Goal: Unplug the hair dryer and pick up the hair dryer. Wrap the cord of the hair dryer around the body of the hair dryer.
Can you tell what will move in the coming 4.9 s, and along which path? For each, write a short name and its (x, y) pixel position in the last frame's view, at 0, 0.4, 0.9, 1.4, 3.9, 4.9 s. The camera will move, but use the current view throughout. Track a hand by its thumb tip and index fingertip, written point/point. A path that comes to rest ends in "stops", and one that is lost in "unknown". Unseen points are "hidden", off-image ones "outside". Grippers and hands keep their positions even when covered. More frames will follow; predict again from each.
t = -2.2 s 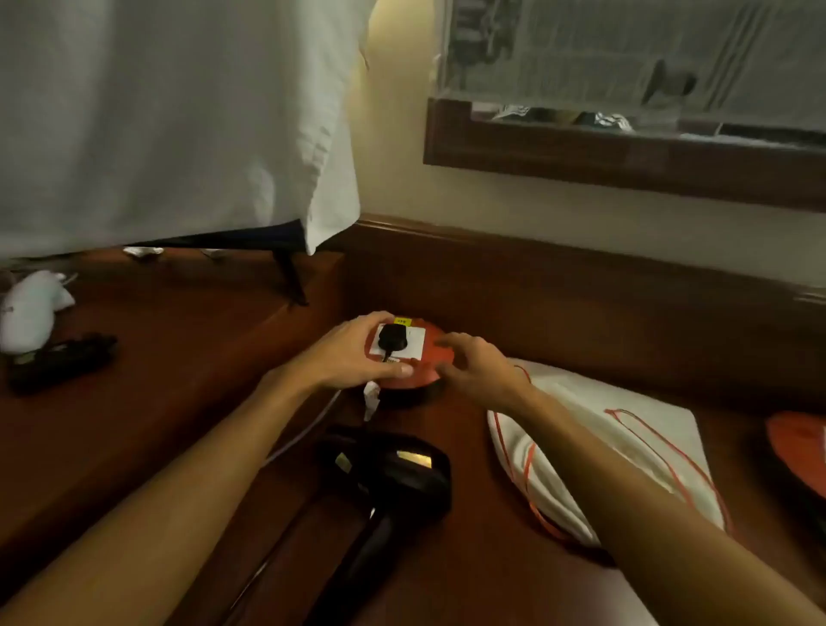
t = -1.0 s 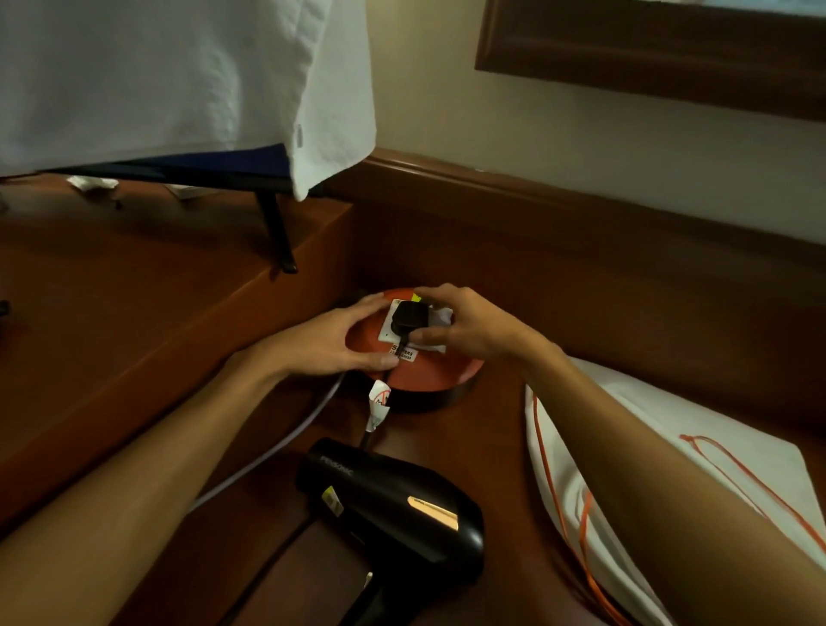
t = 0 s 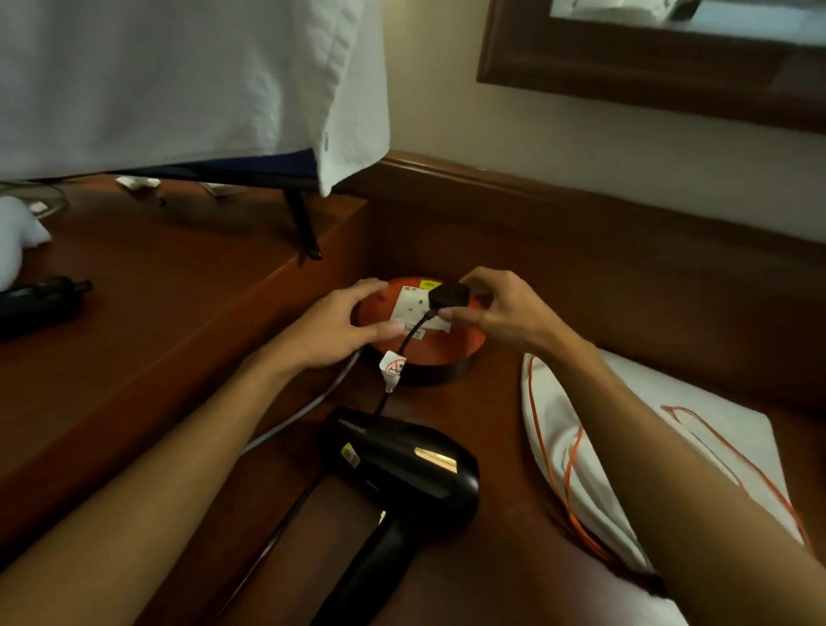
black hair dryer with cord: (403, 478) (403, 478) (399, 465) (590, 406) (441, 549) (472, 565)
left hand: (399, 326)/(392, 281) (366, 472)/(375, 461) (409, 585)/(380, 508) (625, 623)/(582, 552) (499, 555)/(486, 500) (521, 538)/(510, 531)
right hand: (443, 313)/(453, 292) (476, 390)/(501, 397) (544, 526)/(558, 472) (662, 618)/(632, 587) outside (627, 615)/outside

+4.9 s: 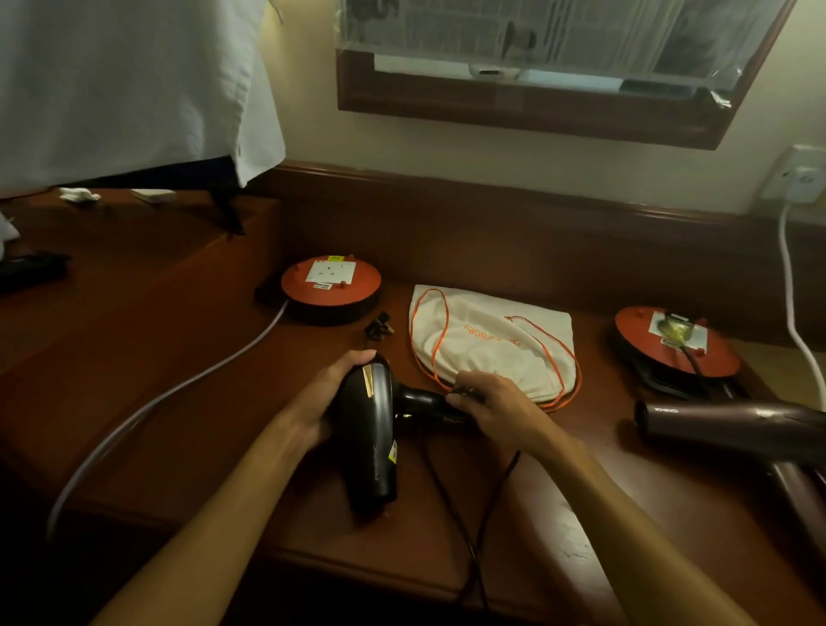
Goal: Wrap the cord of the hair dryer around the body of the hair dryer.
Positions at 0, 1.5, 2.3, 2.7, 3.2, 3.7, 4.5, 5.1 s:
black hair dryer with cord: (374, 416) (374, 408) (369, 448) (348, 446) (349, 431) (374, 408) (392, 401) (331, 472)
left hand: (382, 355)/(388, 375) (411, 376)/(400, 348) (411, 390)/(417, 371) (403, 422)/(402, 387) (428, 425)/(421, 385) (442, 349)/(485, 291) (457, 337)/(476, 326) (422, 437)/(446, 340)
right hand: (453, 395)/(456, 406) (527, 376)/(514, 399) (437, 401)/(443, 404) (431, 397)/(450, 416) (442, 378)/(470, 401) (509, 306)/(522, 315) (507, 431)/(520, 479) (494, 344)/(487, 367)

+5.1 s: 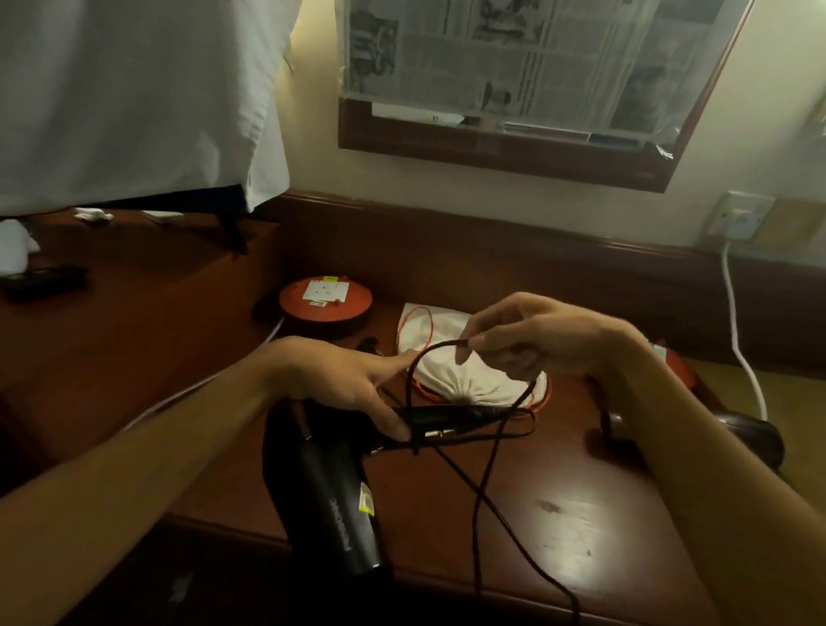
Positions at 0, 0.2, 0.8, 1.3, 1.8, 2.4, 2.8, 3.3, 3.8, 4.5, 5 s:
black hair dryer with cord: (329, 458) (317, 436) (311, 420) (335, 454) (331, 401) (334, 436) (319, 405) (308, 432) (325, 457) (294, 394) (303, 462)
left hand: (408, 427)/(430, 348) (390, 406)/(430, 347) (392, 378)/(400, 381) (415, 431)/(433, 397) (401, 359)/(405, 356) (417, 411)/(441, 398) (400, 372)/(406, 371) (397, 383)/(431, 385) (412, 432)/(437, 426) (379, 345)/(411, 344) (402, 426)/(429, 422)
right hand: (470, 348)/(465, 369) (457, 416)/(442, 427) (422, 449)/(448, 481) (480, 384)/(489, 392) (438, 431)/(425, 441) (458, 382)/(454, 393) (452, 400)/(441, 412) (439, 433)/(447, 438) (461, 399)/(447, 412) (434, 402)/(456, 461) (449, 400)/(444, 414)

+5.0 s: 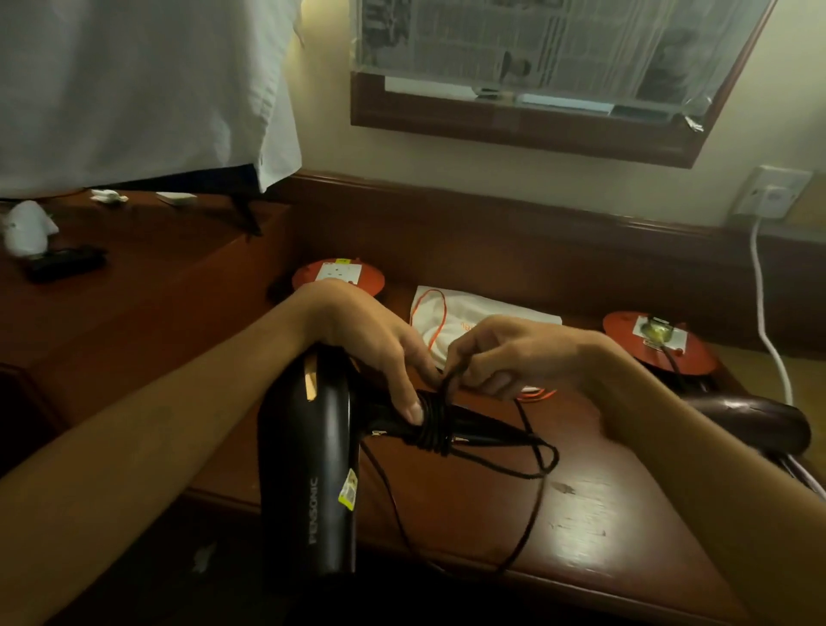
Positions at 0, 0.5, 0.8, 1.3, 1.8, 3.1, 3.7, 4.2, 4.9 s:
black hair dryer with cord: (319, 439) (325, 362) (305, 409) (329, 420) (324, 365) (360, 383) (338, 467) (352, 413) (335, 472)
left hand: (417, 405)/(444, 402) (390, 316)/(425, 303) (404, 360)/(452, 350) (412, 392)/(450, 381) (395, 313)/(438, 288) (410, 329)/(454, 292) (420, 430)/(454, 402) (407, 357)/(446, 318) (414, 431)/(461, 380)
right hand: (464, 380)/(459, 394) (451, 336)/(453, 353) (443, 420)/(467, 440) (463, 369)/(467, 385) (461, 344)/(473, 409) (471, 364)/(463, 382) (454, 399)/(479, 403) (457, 364)/(460, 385) (462, 386)/(475, 415)

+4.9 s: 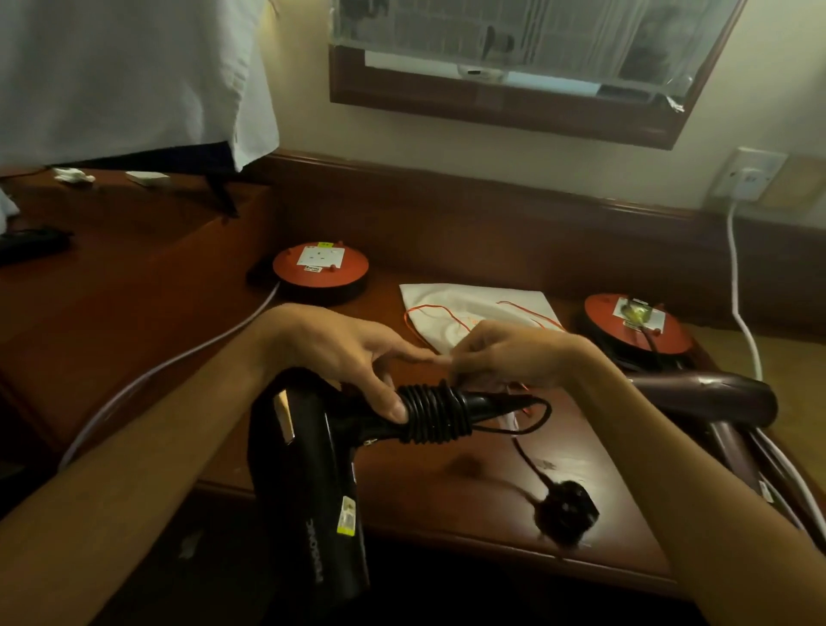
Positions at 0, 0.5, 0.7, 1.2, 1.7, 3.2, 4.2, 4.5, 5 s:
black hair dryer with cord: (316, 452) (322, 408) (337, 395) (356, 421) (364, 387) (331, 460) (358, 456) (357, 456) (382, 461)
left hand: (396, 410)/(443, 359) (385, 370)/(432, 331) (410, 382)/(450, 314) (470, 383)/(456, 338) (454, 299)/(437, 299) (455, 405)/(466, 378) (454, 360)/(444, 333) (455, 378)/(465, 332) (469, 353)/(466, 335)
right hand: (444, 365)/(457, 394) (436, 372)/(431, 339) (442, 360)/(435, 335) (447, 373)/(451, 338) (463, 296)/(467, 308) (444, 329)/(435, 281) (448, 406)/(446, 383) (485, 409)/(473, 387) (484, 378)/(475, 364)

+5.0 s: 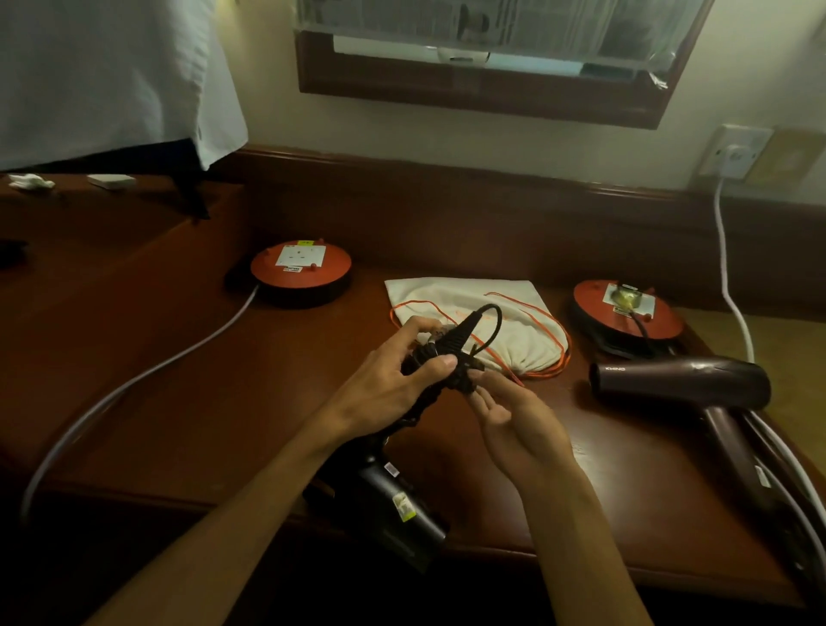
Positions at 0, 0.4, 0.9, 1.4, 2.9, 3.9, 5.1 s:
black hair dryer with cord: (368, 471) (372, 473) (366, 471) (361, 475) (365, 470) (331, 457) (328, 337)
left hand: (453, 354)/(451, 334) (457, 360)/(449, 337) (447, 350)/(444, 340) (445, 348)/(450, 340) (441, 355)/(456, 331) (427, 382)/(417, 329) (300, 328)/(310, 302)
right hand: (471, 378)/(462, 363) (487, 370)/(500, 354) (480, 367)/(490, 337) (482, 374)/(493, 344) (479, 357)/(475, 349) (467, 407)/(463, 369) (340, 340)/(338, 296)

